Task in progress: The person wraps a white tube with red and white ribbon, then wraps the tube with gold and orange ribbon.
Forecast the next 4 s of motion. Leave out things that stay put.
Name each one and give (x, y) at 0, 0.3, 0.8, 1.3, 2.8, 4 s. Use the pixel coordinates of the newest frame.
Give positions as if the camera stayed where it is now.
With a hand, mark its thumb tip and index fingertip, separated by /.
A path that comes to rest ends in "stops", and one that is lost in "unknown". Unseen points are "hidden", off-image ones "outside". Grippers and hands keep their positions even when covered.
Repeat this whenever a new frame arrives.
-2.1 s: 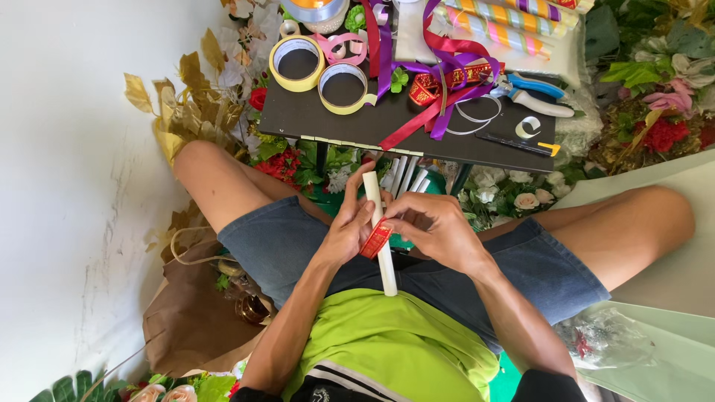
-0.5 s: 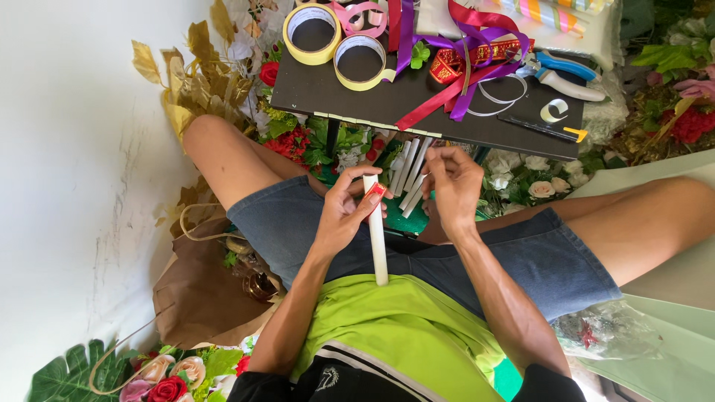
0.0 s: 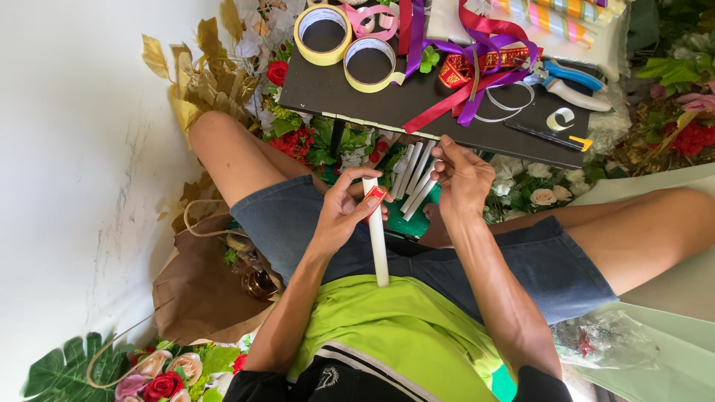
white tube: (377, 231) (375, 232) (378, 234) (378, 234) (386, 244) (361, 181)
red ribbon with gold print: (377, 198) (372, 201) (374, 204) (374, 203) (380, 224) (341, 166)
small piece of tape: (435, 137) (443, 138) (381, 196) (377, 196) hidden hidden
left hand: (377, 199)/(378, 172) (372, 201)/(376, 173) (378, 204)/(383, 176) (381, 204)/(385, 175) (389, 225)/(393, 174) (341, 159)/(328, 138)
right hand: (442, 139)/(442, 145) (451, 135)/(450, 142) (387, 195)/(390, 197) (385, 195)/(386, 193) (388, 209)/(380, 197) (375, 206)/(370, 198)

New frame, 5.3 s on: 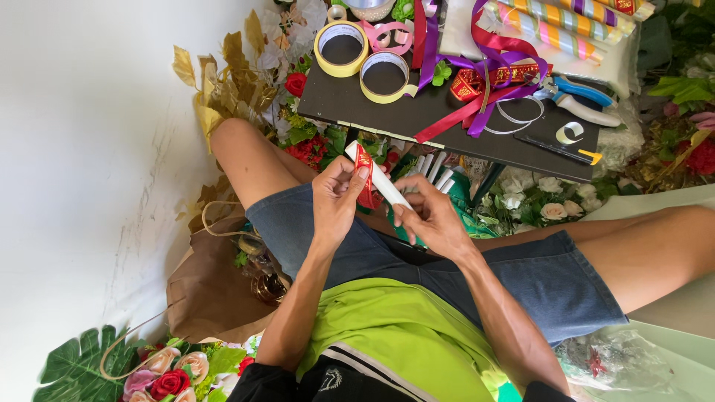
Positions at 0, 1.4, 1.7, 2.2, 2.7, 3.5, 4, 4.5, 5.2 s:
white tube: (383, 184) (414, 205) (416, 207) (407, 194) (420, 197) (414, 198) (408, 191) (417, 186) (413, 186)
red ribbon with gold print: (364, 174) (393, 184) (396, 184) (393, 182) (404, 185) (399, 188) (397, 180) (408, 178) (404, 182)
left hand: (366, 168)/(362, 185) (395, 180)/(389, 193) (400, 179)/(393, 191) (398, 175)/(395, 187) (404, 181)/(404, 189) (407, 177)/(403, 188) (399, 172)/(397, 183) (409, 177)/(408, 188) (408, 178)/(406, 189)
right hand: (397, 209)/(391, 188) (399, 206)/(400, 154) (399, 207)/(398, 154) (403, 205)/(396, 162) (410, 204)/(413, 154) (404, 204)/(404, 151) (400, 202)/(399, 161) (410, 197)/(413, 149) (414, 191)/(409, 149)

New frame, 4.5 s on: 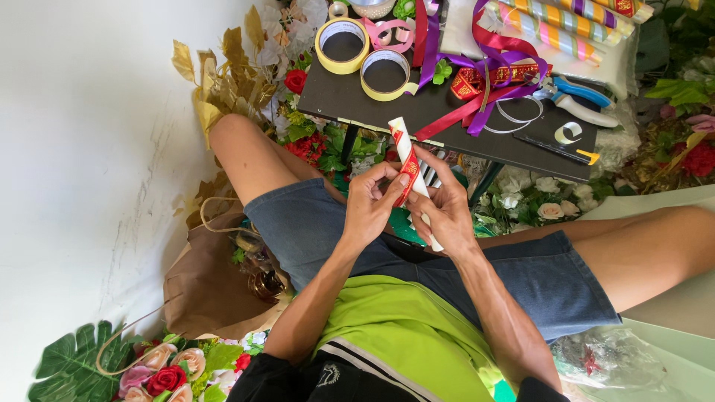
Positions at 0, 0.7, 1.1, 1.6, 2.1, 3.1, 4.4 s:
white tube: (417, 184) (412, 184) (410, 180) (406, 184) (402, 203) (405, 144) (427, 167)
red ribbon with gold print: (408, 176) (403, 181) (405, 180) (402, 188) (400, 207) (397, 169) (441, 174)
left hand: (409, 175)/(408, 186) (408, 177)/(406, 187) (407, 181)/(405, 191) (404, 178)/(379, 123) (394, 209)/(394, 199) (389, 174)/(395, 186) (405, 189)/(422, 207)
right hand: (410, 195)/(414, 148) (413, 189)/(409, 147) (416, 176)/(412, 154) (407, 192)/(412, 165) (408, 208)/(403, 172) (439, 167)/(412, 210) (444, 168)/(449, 165)

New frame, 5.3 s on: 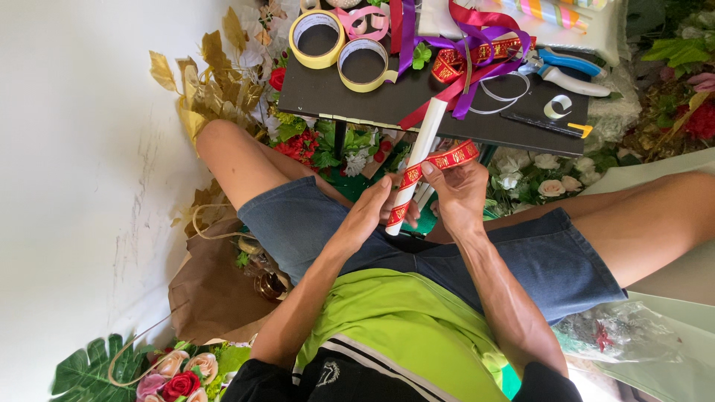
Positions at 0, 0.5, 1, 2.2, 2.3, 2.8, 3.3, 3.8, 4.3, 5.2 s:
white tube: (416, 166) (411, 163) (406, 169) (408, 174) (409, 176) (414, 180) (408, 178) (405, 180) (408, 185) (409, 188)
left hand: (386, 180)/(413, 184) (406, 173)/(415, 192) (402, 172)/(411, 195) (399, 172)/(413, 195) (401, 172)/(412, 198) (396, 171)/(436, 195) (408, 169)/(416, 187) (405, 166)/(416, 182) (407, 172)/(423, 188) (405, 174)/(422, 177)
right hand: (421, 162)/(423, 160) (416, 165)/(416, 165) (430, 155)/(426, 154) (427, 155)/(426, 161) (426, 157)/(426, 161) (418, 159)/(422, 167) (418, 162)/(416, 162) (416, 162)/(413, 161) (440, 151)/(441, 157) (439, 152)/(441, 159)

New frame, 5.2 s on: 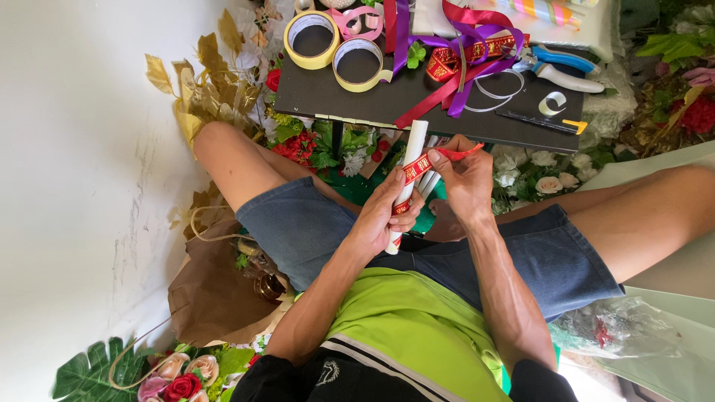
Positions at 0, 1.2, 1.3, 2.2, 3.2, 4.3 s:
white tube: (406, 186) (405, 190) (405, 190) (394, 191) (398, 201) (395, 203)
left hand: (401, 172)/(418, 175) (405, 175)/(420, 178) (405, 175)/(419, 178) (399, 175)/(407, 188) (402, 177)/(414, 179) (398, 174)/(407, 176)
right hand: (435, 150)/(438, 157) (428, 154)/(431, 161) (427, 156)/(429, 162) (406, 165)/(409, 170) (431, 151)/(435, 161) (420, 154)/(424, 164)

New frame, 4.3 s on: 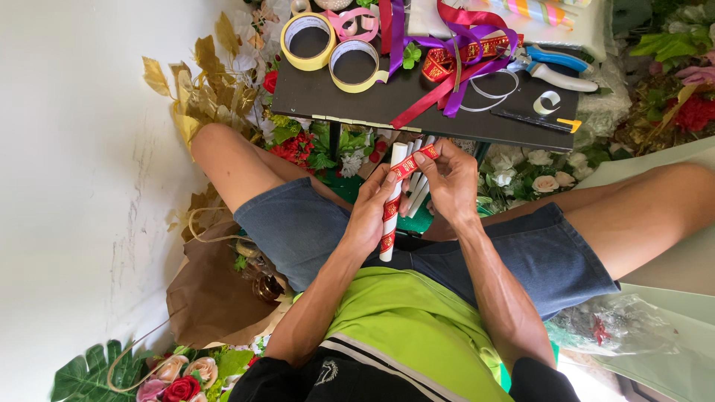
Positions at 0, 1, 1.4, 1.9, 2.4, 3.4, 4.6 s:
white tube: (392, 202) (392, 206) (391, 209) (393, 210) (397, 212) (385, 211) (371, 208)
red ribbon with gold print: (404, 169) (403, 170) (400, 172) (400, 174) (399, 195) (394, 191) (372, 202)
left hand: (395, 174)/(404, 176) (395, 171)/(408, 177) (395, 171)/(406, 178) (394, 171)/(410, 182) (401, 172)/(412, 189) (394, 175)/(404, 199) (374, 163)/(390, 175)
right hand: (417, 153)/(421, 163) (408, 156)/(414, 169) (405, 159)/(410, 171) (399, 161)/(411, 174) (402, 168)/(400, 152) (397, 181)/(400, 168) (418, 129)/(417, 133)

